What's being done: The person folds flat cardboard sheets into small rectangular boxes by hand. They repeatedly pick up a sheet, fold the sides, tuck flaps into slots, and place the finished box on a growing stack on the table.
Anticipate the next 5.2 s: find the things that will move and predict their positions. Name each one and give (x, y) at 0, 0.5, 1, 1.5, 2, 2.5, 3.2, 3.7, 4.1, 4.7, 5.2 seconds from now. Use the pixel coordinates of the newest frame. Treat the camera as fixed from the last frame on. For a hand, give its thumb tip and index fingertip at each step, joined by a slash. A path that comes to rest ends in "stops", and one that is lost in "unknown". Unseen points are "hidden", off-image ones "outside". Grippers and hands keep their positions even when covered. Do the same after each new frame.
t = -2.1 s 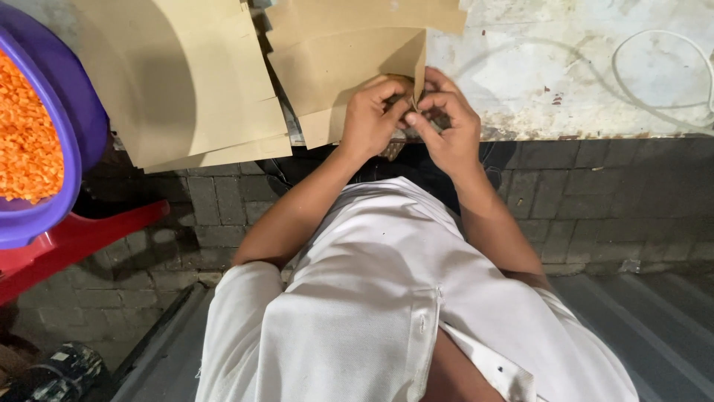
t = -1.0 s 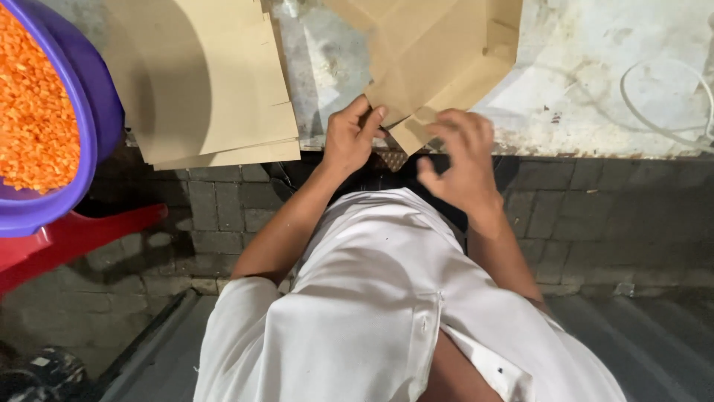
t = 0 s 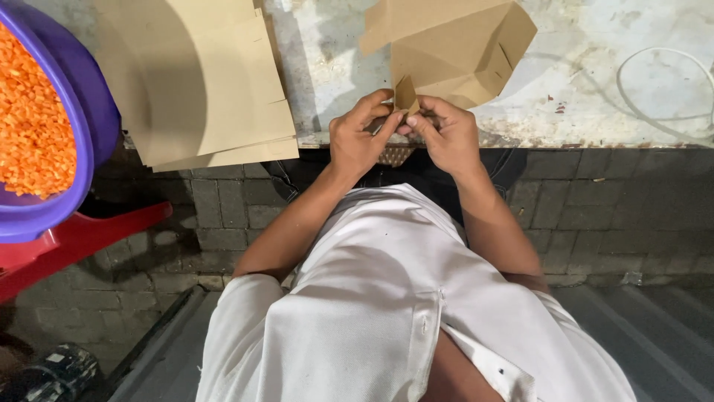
brown cardboard folding box: (448, 54) (453, 48) (417, 51) (402, 63) (387, 51) (370, 65) (360, 72) (365, 73) (361, 74) (423, 61) (441, 69)
left hand: (399, 112)/(391, 88) (416, 121)/(415, 117) (374, 102)/(357, 99) (372, 98)/(354, 77) (427, 74)/(431, 73) (423, 91)/(420, 90) (424, 102)/(425, 97) (416, 92)/(415, 78) (410, 89)/(412, 77) (399, 103)/(399, 98) (397, 98)/(367, 52)
right hand: (409, 115)/(408, 102) (413, 109)/(407, 99) (454, 117)/(477, 113) (437, 97)/(465, 49) (441, 103)/(446, 94) (438, 88)/(437, 91) (426, 83)/(429, 86) (428, 89)/(430, 85) (416, 94)/(419, 91) (474, 74)/(474, 77) (494, 68)/(503, 82)

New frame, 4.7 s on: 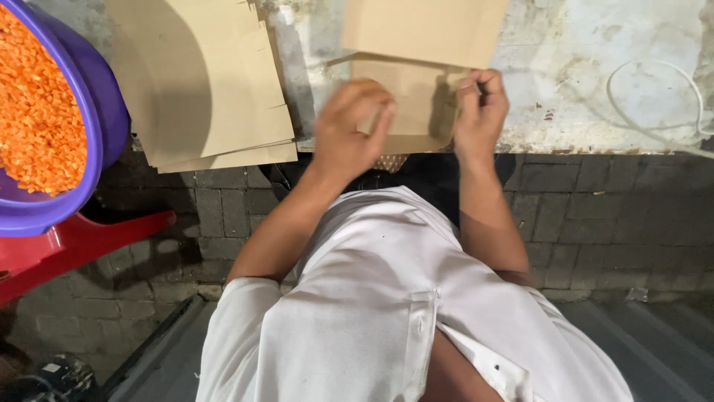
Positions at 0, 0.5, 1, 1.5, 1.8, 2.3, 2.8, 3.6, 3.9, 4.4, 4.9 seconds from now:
brown cardboard folding box: (415, 69) (431, 75) (443, 87) (471, 99) (471, 109) (469, 126) (474, 135) (410, 95) (409, 101) (394, 102) (372, 84)
left hand: (390, 104)/(390, 100) (388, 100)/(360, 57) (416, 122)/(405, 102) (408, 121)/(405, 112) (413, 115)/(410, 110) (420, 117)/(419, 117) (414, 130)/(416, 132) (350, 88)/(353, 94) (361, 100)/(349, 48) (368, 72)/(345, 46) (417, 140)/(394, 128)
right hand: (463, 81)/(464, 83) (481, 74)/(490, 87) (436, 118)/(444, 111) (433, 109)/(443, 100) (437, 111)/(429, 105) (431, 120)/(429, 108) (418, 129)/(420, 113) (493, 97)/(509, 57) (492, 100)/(474, 65) (441, 116)/(473, 80) (404, 143)/(412, 127)

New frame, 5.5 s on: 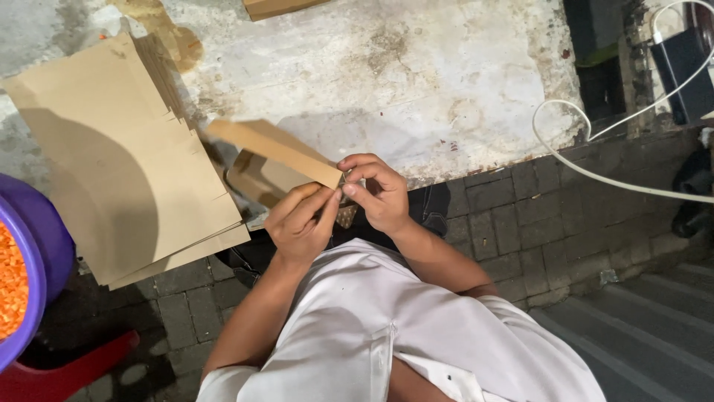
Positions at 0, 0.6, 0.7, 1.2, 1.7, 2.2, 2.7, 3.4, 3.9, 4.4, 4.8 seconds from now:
brown cardboard folding box: (281, 162) (279, 178) (279, 176) (279, 177) (282, 176) (306, 185) (326, 164) (363, 153) (369, 146) stops
left hand: (335, 186)/(335, 187) (331, 189)/(330, 182) (328, 186)/(329, 180) (330, 194)/(330, 187) (333, 192)/(328, 190) (279, 174)/(265, 179) (272, 168)/(263, 165) (327, 189)/(332, 197) (324, 178)/(326, 180) (328, 181)/(332, 181) (331, 179)/(337, 177)
right hand: (345, 183)/(348, 180) (340, 183)/(343, 183) (343, 182)/(339, 180) (338, 195)/(339, 188) (329, 204)/(331, 191) (362, 174)/(365, 167) (389, 166)/(408, 158) (343, 191)/(349, 181) (342, 186)/(344, 183) (343, 192)/(342, 187) (341, 186)/(342, 182)

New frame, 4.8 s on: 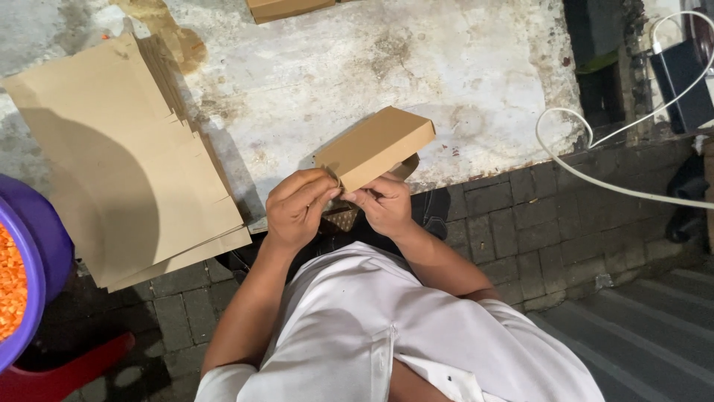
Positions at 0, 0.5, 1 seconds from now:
right hand: (345, 190)/(346, 185) (347, 185)/(353, 180) (359, 175)/(356, 175)

